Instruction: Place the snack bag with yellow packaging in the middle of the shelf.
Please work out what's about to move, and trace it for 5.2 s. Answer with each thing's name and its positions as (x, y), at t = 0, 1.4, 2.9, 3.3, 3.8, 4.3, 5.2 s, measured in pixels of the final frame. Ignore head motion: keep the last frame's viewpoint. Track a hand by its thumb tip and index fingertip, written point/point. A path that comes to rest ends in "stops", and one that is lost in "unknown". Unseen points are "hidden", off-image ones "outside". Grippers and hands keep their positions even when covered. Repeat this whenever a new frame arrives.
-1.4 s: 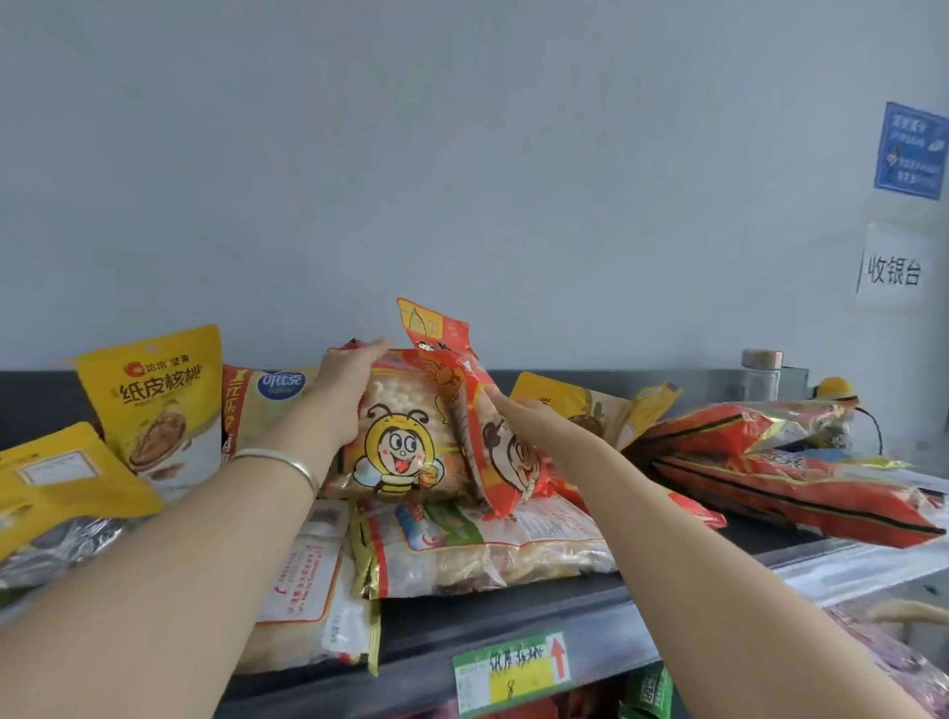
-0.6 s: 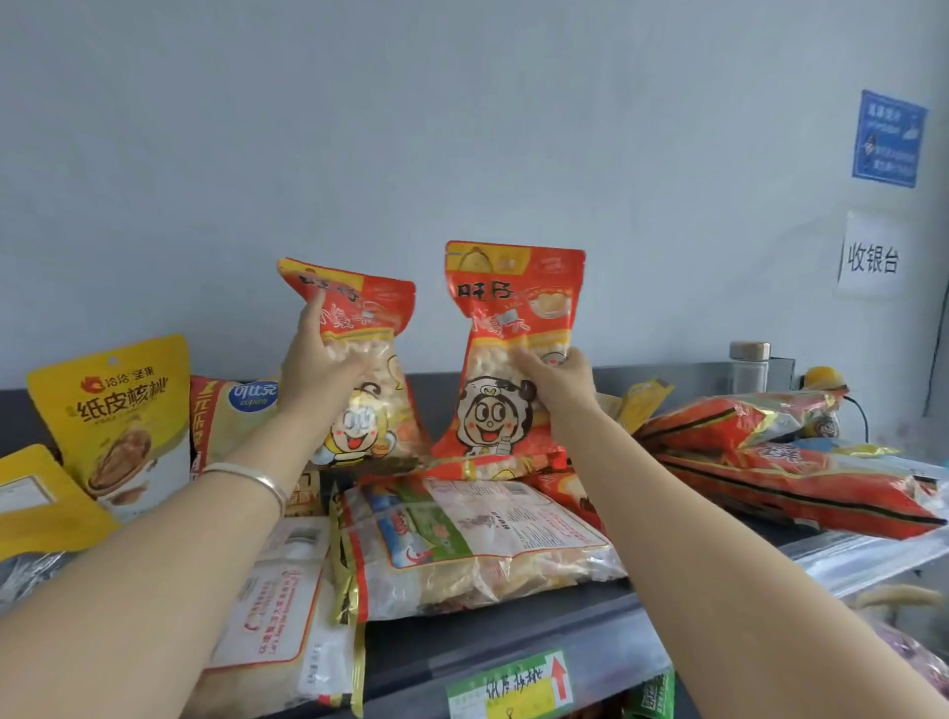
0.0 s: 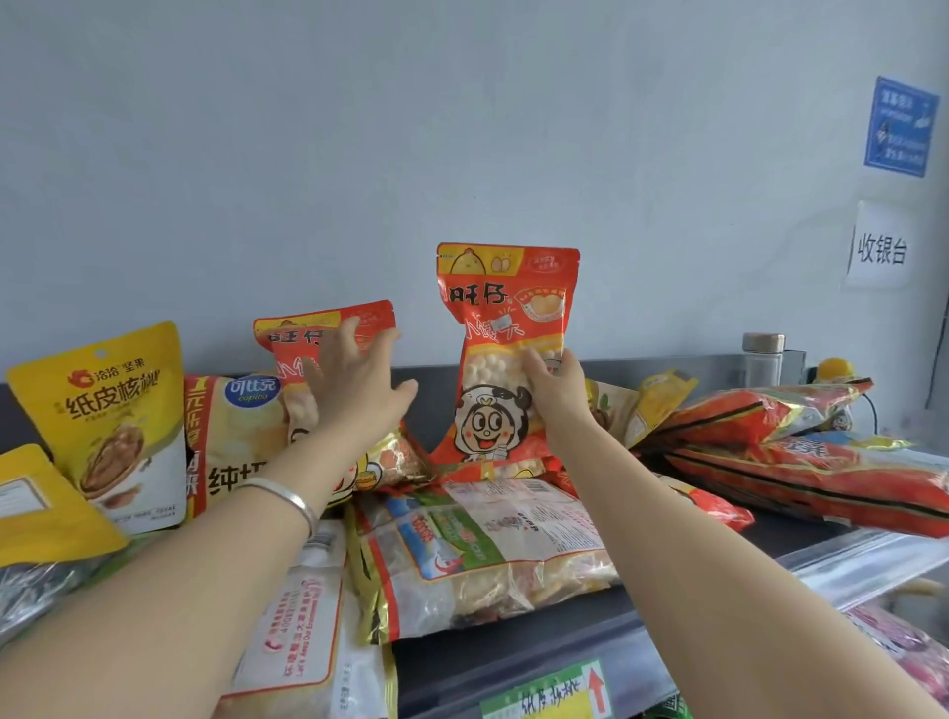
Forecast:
red-orange snack bag with bee cartoon: (338, 400) (321, 421) stops
red-orange snack bag with cow cartoon: (501, 360) (429, 364) stops
yellow paper-shell walnut pouch: (657, 406) (666, 413) (635, 337) (628, 356) (506, 359) (193, 369) outside
yellow herbal walnut pouch: (608, 409) (679, 405) (643, 311) (695, 362) (515, 366) outside outside
left hand: (412, 372)/(392, 323) (592, 395)/(590, 357) (579, 319)/(516, 304) (610, 332)/(574, 350) (451, 324)/(436, 334) (47, 328)/(60, 333) outside
right hand: (526, 345)/(533, 353) (704, 387)/(673, 380) (650, 317)/(644, 322) (640, 347)/(634, 338) (515, 345)/(510, 345) (255, 343)/(265, 325) outside

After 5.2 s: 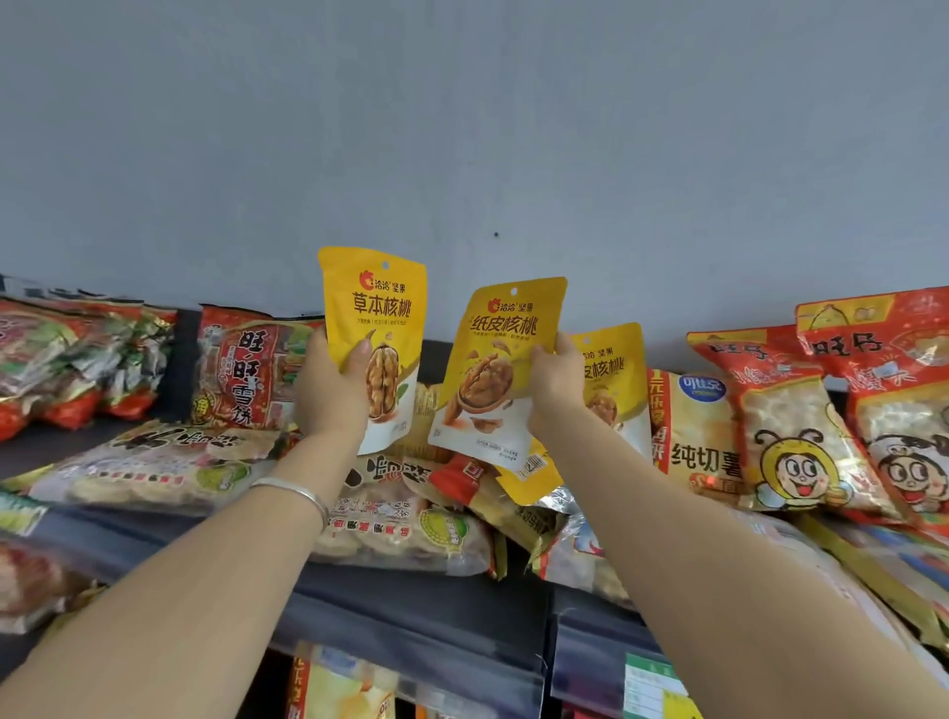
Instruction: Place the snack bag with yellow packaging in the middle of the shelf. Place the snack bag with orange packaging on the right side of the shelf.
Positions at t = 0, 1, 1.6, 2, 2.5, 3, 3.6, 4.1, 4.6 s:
yellow paper-shell walnut pouch: (497, 374) (434, 407) (420, 408) (420, 408) hidden hidden hidden hidden hidden
yellow herbal walnut pouch: (372, 350) (285, 384) (281, 414) hidden hidden hidden hidden hidden hidden
left hand: (363, 335)/(347, 335) (366, 422)/(377, 368) (506, 404)/(518, 383) (690, 422)/(695, 386) (902, 433)/(902, 390) outside outside outside outside
right hand: (543, 356)/(524, 335) (456, 404)/(490, 375) (554, 405)/(563, 378) (762, 403)/(768, 373) outside outside outside outside outside

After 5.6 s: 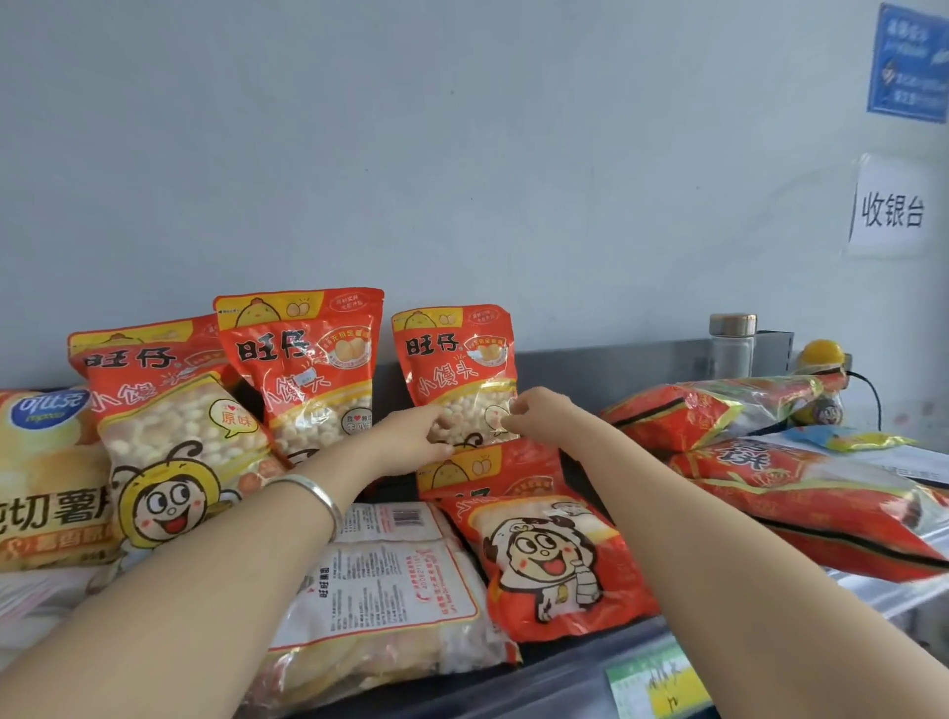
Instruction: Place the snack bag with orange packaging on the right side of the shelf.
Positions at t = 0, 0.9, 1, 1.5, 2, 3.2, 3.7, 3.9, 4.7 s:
red-orange snack bag with cow cartoon: (308, 385) (308, 385) (308, 385) (308, 385) (308, 385) (308, 385) (308, 394) (301, 381) (515, 404)
red-orange snack bag with bee cartoon: (460, 385) (429, 415) (429, 409) (410, 365) stops
red-orange snack bag with cow cartoon: (537, 546) (505, 418) (499, 404) (493, 420) (477, 406) (435, 390) stops
left hand: (457, 445)/(454, 421) (495, 380)/(482, 369) (492, 365)/(480, 348) (479, 396)/(405, 333) (480, 442)/(457, 359) (296, 385)/(306, 367) (279, 420)/(294, 376) (274, 421)/(285, 371) (501, 452)/(480, 349)
right hand: (502, 416)/(516, 426) (542, 294)/(530, 292) (551, 285)/(551, 269) (487, 419)/(526, 377) (467, 455)/(511, 378) (352, 406)/(369, 386) (334, 409)/(339, 414) (338, 383)/(343, 389) (584, 376)/(580, 379)

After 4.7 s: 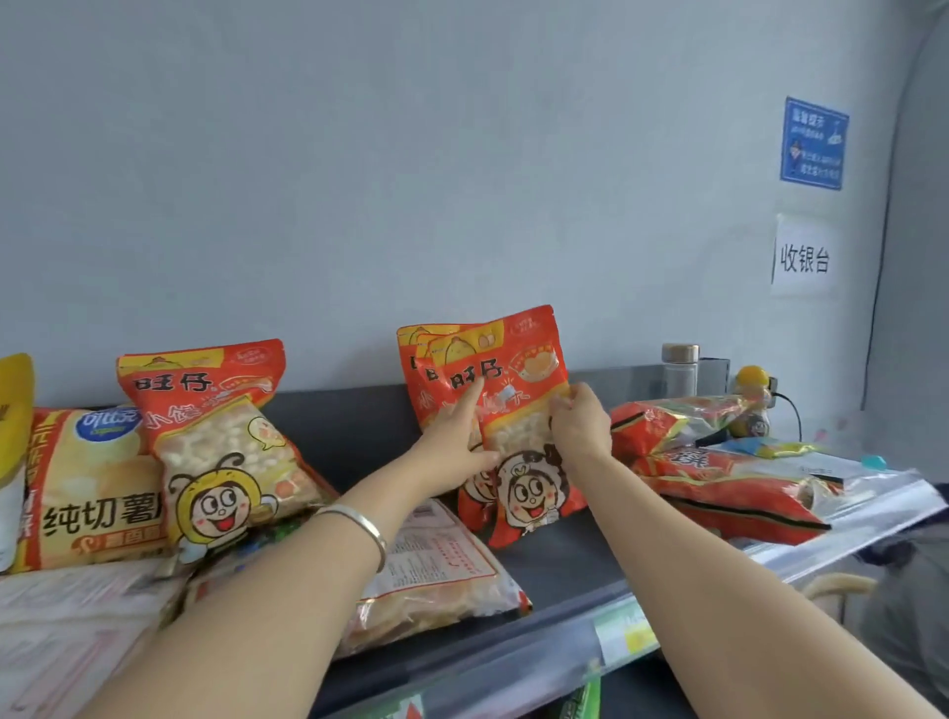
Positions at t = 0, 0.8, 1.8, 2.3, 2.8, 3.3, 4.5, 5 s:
red-orange snack bag with bee cartoon: (215, 445) (215, 445) (215, 445) (224, 447) (258, 393) (390, 364) (503, 437) (507, 436)
left hand: (503, 456)/(484, 373) (484, 494)/(496, 415) (319, 440)/(314, 444) (190, 450)/(159, 484) (270, 388)/(247, 380) (404, 376)/(388, 353) (533, 497)/(486, 454) (509, 463)/(476, 443)
right hand: (566, 395)/(562, 398) (517, 498)/(548, 411) (365, 434)/(355, 416) (231, 455)/(280, 442) (276, 370)/(281, 395) (469, 312)/(451, 330) (531, 448)/(541, 440) (576, 416)/(581, 391)

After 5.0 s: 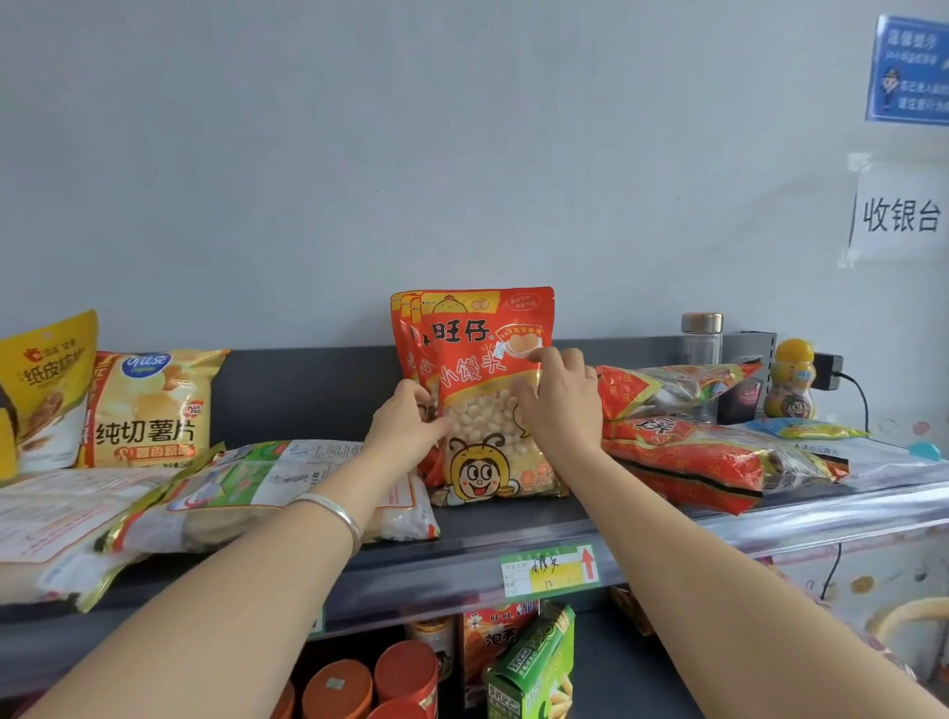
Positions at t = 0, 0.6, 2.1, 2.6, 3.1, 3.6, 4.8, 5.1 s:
yellow paper-shell walnut pouch: outside outside outside outside outside outside (289, 376) (308, 384)
left hand: (454, 414)/(430, 396) (267, 438)/(261, 437) outside outside outside outside (207, 393)/(215, 345) (218, 398)/(227, 354)
right hand: (522, 374)/(536, 351) (278, 443)/(285, 424) outside outside outside outside (321, 359)/(336, 361) (340, 382)/(355, 379)

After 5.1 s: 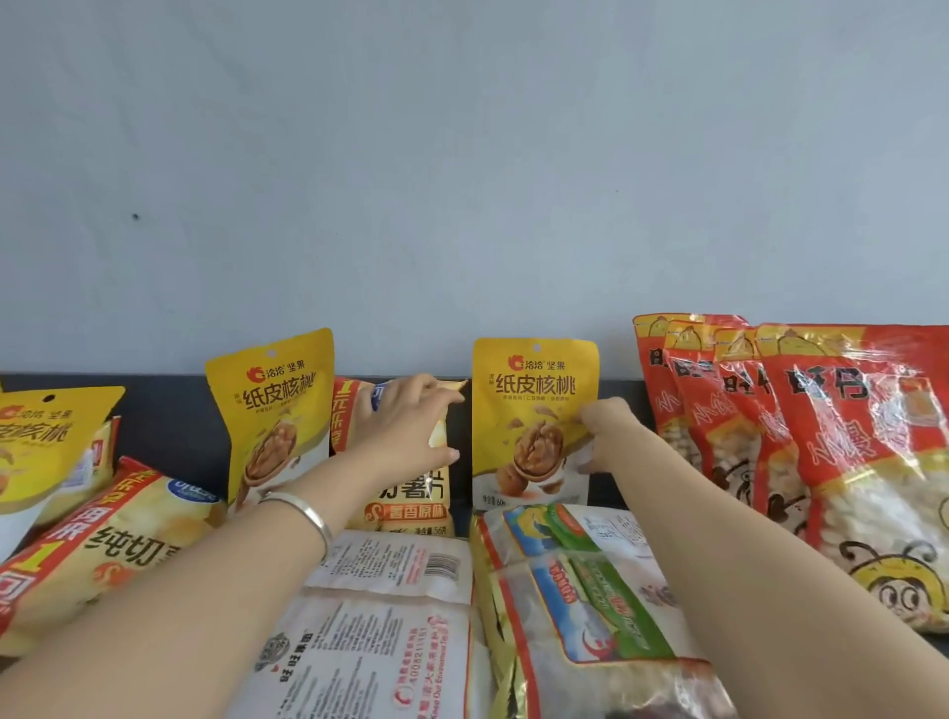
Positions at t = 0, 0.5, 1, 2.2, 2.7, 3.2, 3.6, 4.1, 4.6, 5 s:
yellow paper-shell walnut pouch: (534, 422) (530, 424) (475, 405) stops
yellow paper-shell walnut pouch: (274, 420) (274, 420) (265, 435) (299, 396) (532, 371) (543, 423) (551, 429) stops
left hand: (461, 442)/(463, 386) (444, 418)/(450, 391) (277, 443)/(277, 405) (223, 333)/(241, 354) (474, 361)/(465, 344) (520, 449)/(469, 397) (521, 448)/(476, 400) (378, 440)/(389, 437) (93, 501)/(112, 478) (87, 530)/(68, 536)
right hand: (578, 424)/(583, 419) (562, 376)/(570, 358) (336, 389)/(345, 370) (385, 373)/(370, 388) (596, 364)/(586, 376) (604, 437)/(598, 441) (613, 424)/(624, 424) (419, 434)/(414, 435) (131, 512)/(161, 509) (141, 547)/(186, 543)

